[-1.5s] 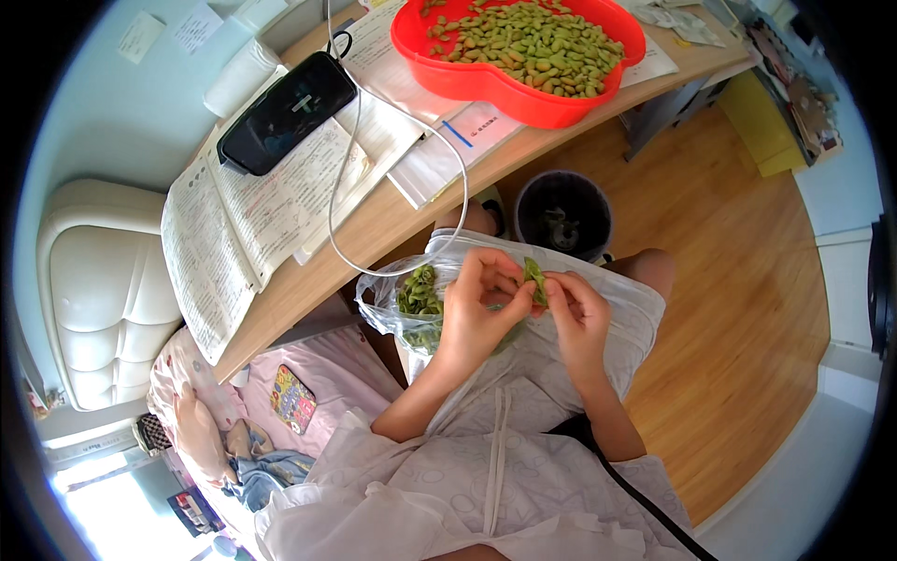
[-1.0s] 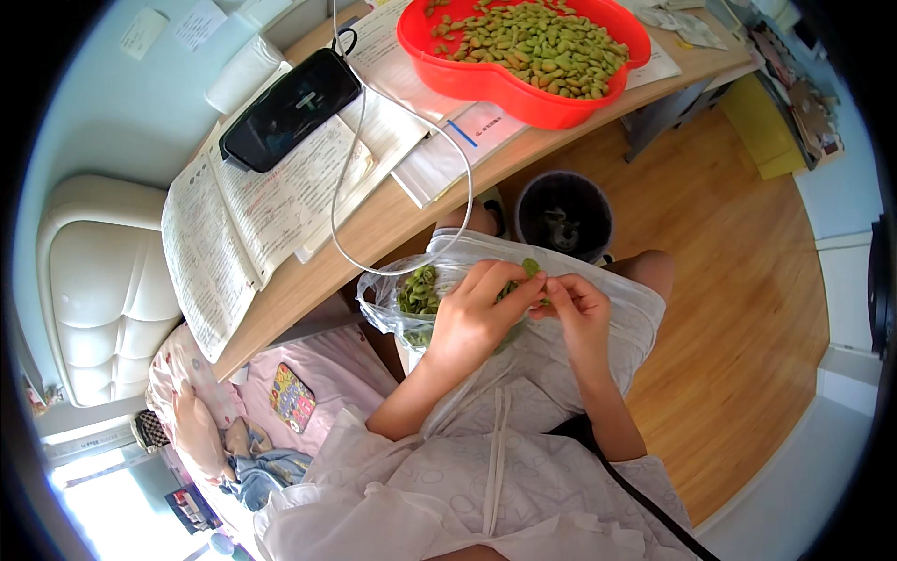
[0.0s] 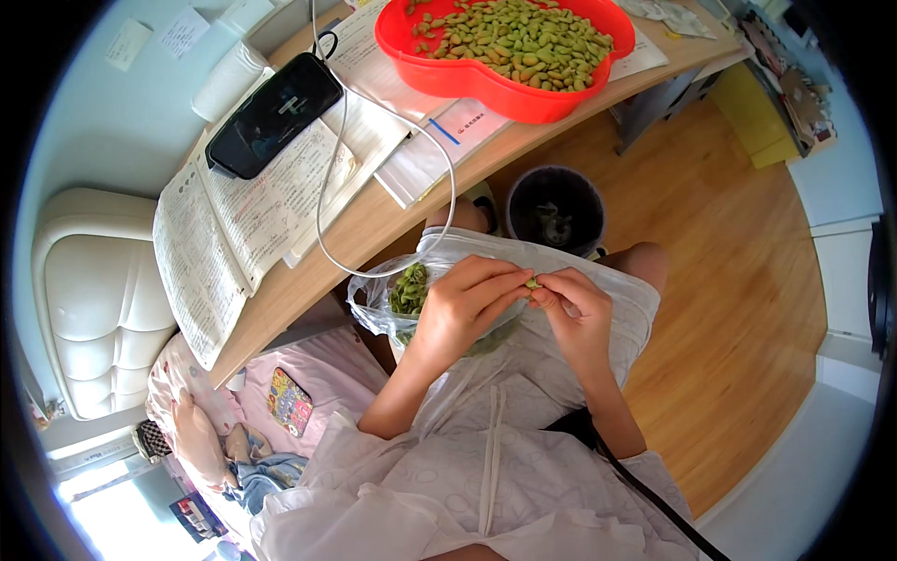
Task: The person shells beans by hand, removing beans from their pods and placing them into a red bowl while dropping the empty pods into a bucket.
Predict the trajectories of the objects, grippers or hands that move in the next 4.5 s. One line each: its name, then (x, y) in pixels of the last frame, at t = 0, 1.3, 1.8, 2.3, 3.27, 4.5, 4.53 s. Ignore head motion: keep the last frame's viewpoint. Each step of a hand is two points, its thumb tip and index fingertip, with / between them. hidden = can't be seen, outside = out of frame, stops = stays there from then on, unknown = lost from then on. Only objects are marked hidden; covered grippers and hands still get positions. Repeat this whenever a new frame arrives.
green bean pod: (533, 283) (556, 303) (534, 290) (547, 288) (533, 299) (548, 279) (549, 278)
left hand: (519, 291)/(525, 270) (517, 279)/(522, 266) (529, 287)/(526, 276) (533, 293)/(532, 282) (546, 221)/(556, 208) (550, 43)/(551, 16) (543, 43)/(543, 20)
right hand: (533, 288)/(532, 276) (566, 295)/(548, 282) (537, 289)/(523, 284) (545, 288)/(534, 281) (544, 290)/(526, 291) (570, 279)/(546, 271) (571, 279)/(547, 269)

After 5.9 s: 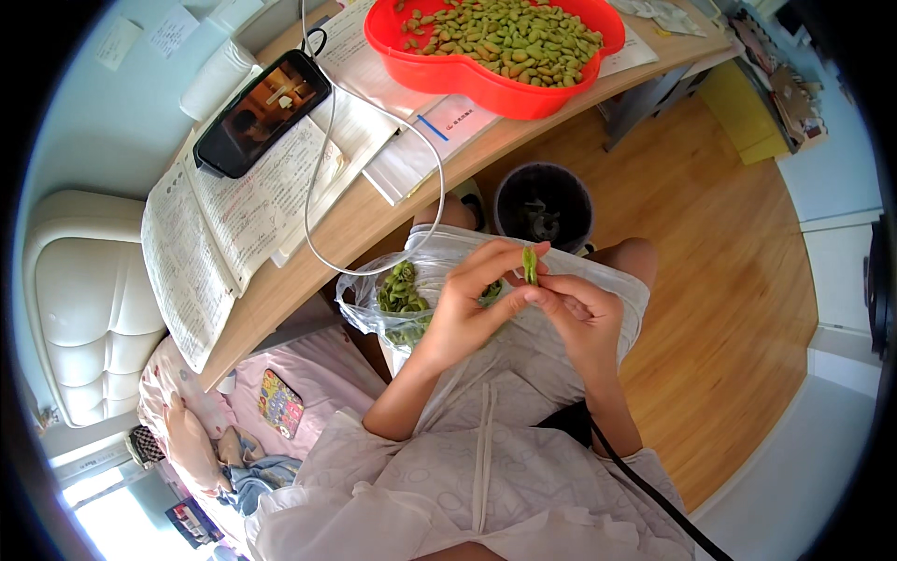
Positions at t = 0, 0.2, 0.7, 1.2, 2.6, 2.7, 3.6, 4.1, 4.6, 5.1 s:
green bean pod: (530, 266) (528, 262) (524, 253) (531, 260) (541, 221) hidden hidden hidden hidden hidden
shelled green bean: hidden hidden hidden hidden (520, 259) (525, 265) (550, 269) (555, 279) (549, 281) (544, 271)
left hand: (530, 286)/(543, 254) (528, 281)/(537, 257) (519, 289)/(532, 265) (535, 293)/(537, 268) (518, 267)/(516, 250) (522, 268)/(520, 254) (526, 264)/(530, 247) (545, 283)/(548, 265) (540, 285)/(537, 270) (534, 273)/(536, 264)
right hand: (534, 293)/(534, 277) (537, 291)/(533, 273) (546, 276)/(531, 270) (549, 274)/(543, 274) (567, 233)/(569, 208) (553, 250)/(550, 221) (559, 267)/(546, 256) (566, 269)/(550, 264) (550, 286)/(551, 271) (544, 280)/(550, 261)

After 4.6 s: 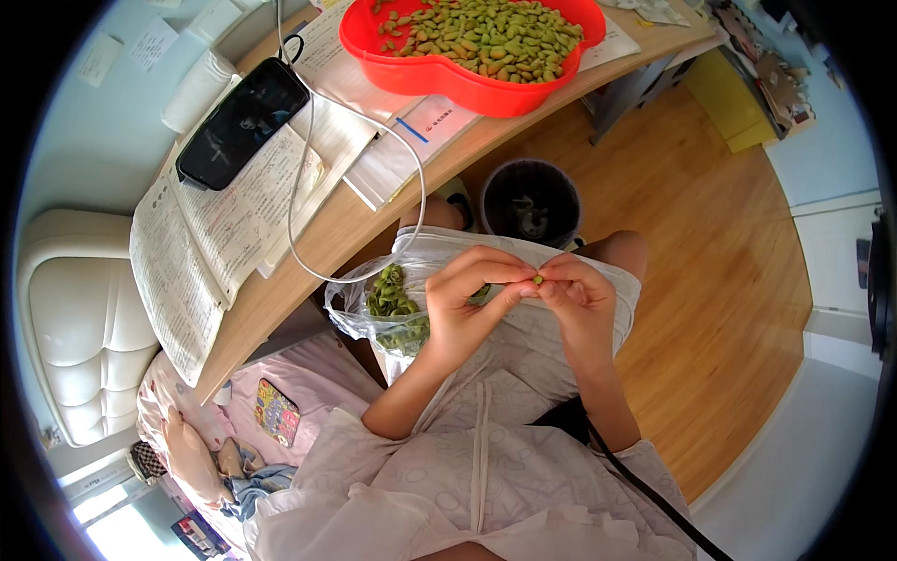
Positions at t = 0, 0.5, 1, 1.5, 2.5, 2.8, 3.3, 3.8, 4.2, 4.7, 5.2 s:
shelled green bean: (537, 279) (531, 270) (536, 267) (556, 255) hidden hidden hidden hidden hidden hidden hidden
green bean pod: hidden hidden hidden hidden hidden hidden hidden hidden hidden (473, 271) (495, 276)
left hand: (527, 284)/(523, 269) (521, 272)/(522, 263) (523, 268)/(526, 263) (521, 226)/(525, 230) (466, 257)/(479, 242) (409, 277)/(415, 263) (453, 281)/(456, 277) (438, 276)/(442, 272) (447, 277)/(449, 271) (465, 275)/(464, 263) (502, 276)/(506, 263)
right hand: (538, 284)/(538, 269) (531, 278)/(537, 259) (535, 274)/(537, 256) (558, 260)/(551, 245) (523, 119)/(529, 114) (515, 244)/(510, 246) (505, 263)/(501, 261) (500, 273)/(495, 265) (499, 277)/(494, 267) (484, 282)/(482, 263) (503, 281)/(493, 269)

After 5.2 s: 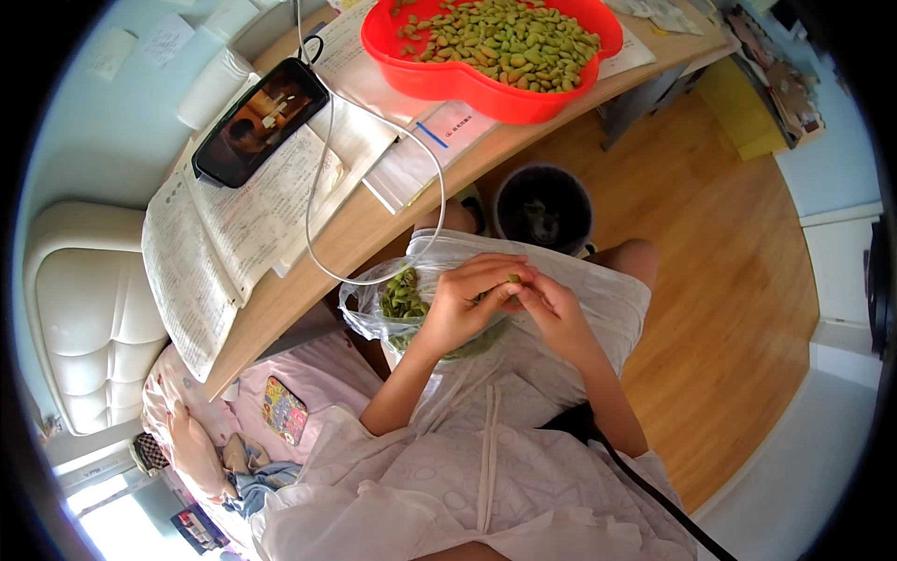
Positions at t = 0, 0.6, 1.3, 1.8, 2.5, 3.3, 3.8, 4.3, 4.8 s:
green bean pod: (510, 280) (536, 295) (541, 319) (543, 318) (542, 307) (531, 292) (536, 284) (529, 293) (529, 293)
left hand: (518, 281)/(523, 268) (548, 297)/(556, 291) (552, 327)/(565, 306) (552, 314)/(559, 309) (535, 305)/(530, 304) (517, 270)/(527, 279) (529, 274)/(528, 270) (535, 280)/(519, 294) (535, 274)/(520, 296)
right hand: (518, 286)/(508, 274) (531, 311)/(524, 292) (529, 322)/(528, 323) (528, 317)/(526, 310) (535, 314)/(532, 300) (526, 297)/(528, 276) (535, 294)/(536, 277) (535, 302)/(536, 284) (535, 293)/(530, 284)

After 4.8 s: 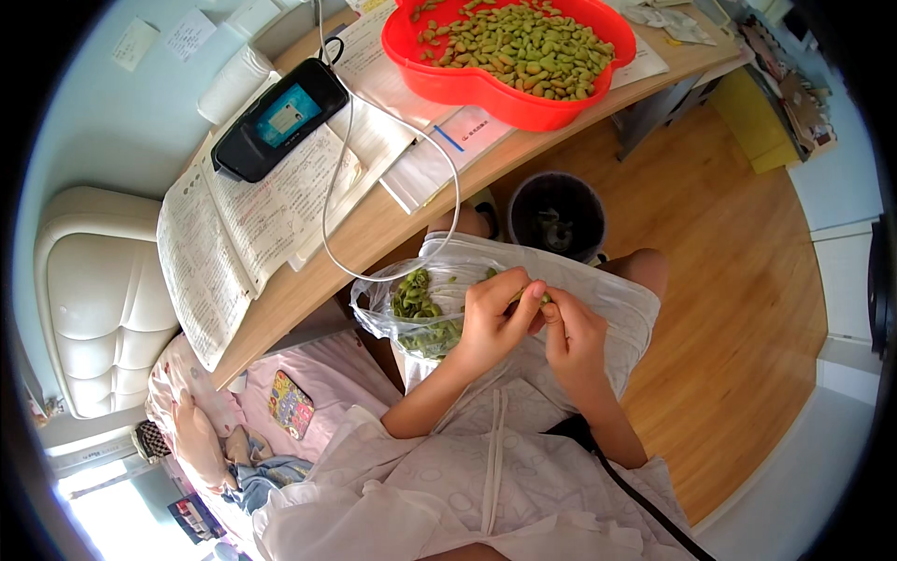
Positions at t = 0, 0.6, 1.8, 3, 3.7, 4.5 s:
green bean pod: (537, 297) (530, 299) (541, 281) (548, 216) (549, 210) (584, 219)
left hand: (543, 279)/(528, 300) (532, 276)/(522, 301) (541, 263)/(534, 276) (541, 197)/(542, 211) (551, 194)/(549, 211) (552, 207)/(552, 225)
right hand: (543, 298)/(538, 289) (546, 293)/(522, 314) (553, 267)/(549, 259) (567, 213)/(568, 204) (553, 209)/(552, 206) (584, 210)/(577, 213)

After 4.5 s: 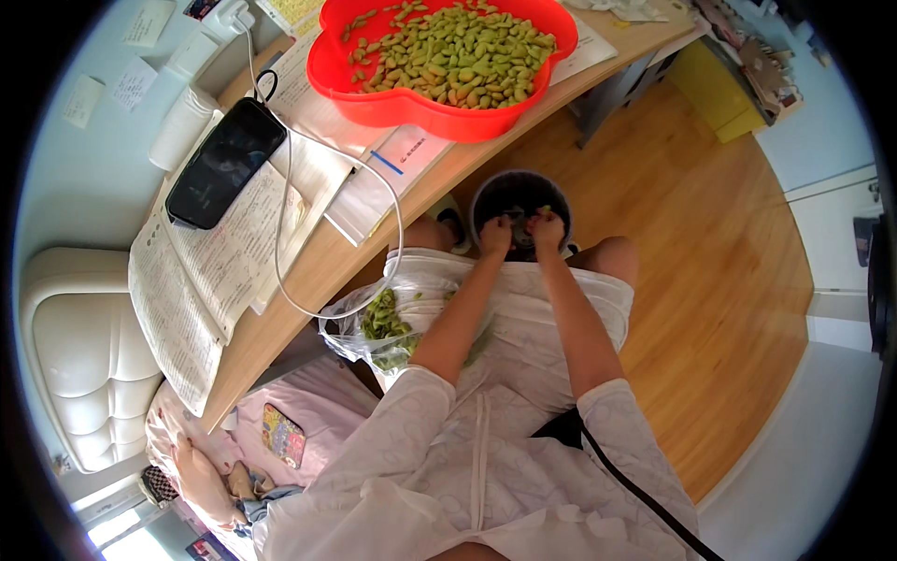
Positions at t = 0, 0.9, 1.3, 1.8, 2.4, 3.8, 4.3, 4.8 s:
green bean pod: (540, 213) (534, 248) (499, 299) (490, 320) (488, 326) (506, 331) (514, 326) (525, 315)
left hand: (506, 207)/(508, 226) (513, 214)/(523, 204) (498, 303)/(503, 277) (492, 328)/(497, 305) (489, 333)/(493, 308) (485, 343)/(482, 324) (492, 339)/(487, 323) (501, 336)/(497, 324)
right hand: (539, 205)/(532, 208) (543, 245)/(524, 236) (511, 303)/(492, 284) (490, 327)/(490, 307) (489, 331)/(490, 314) (499, 342)/(497, 316) (506, 334)/(504, 316) (522, 318)/(512, 309)

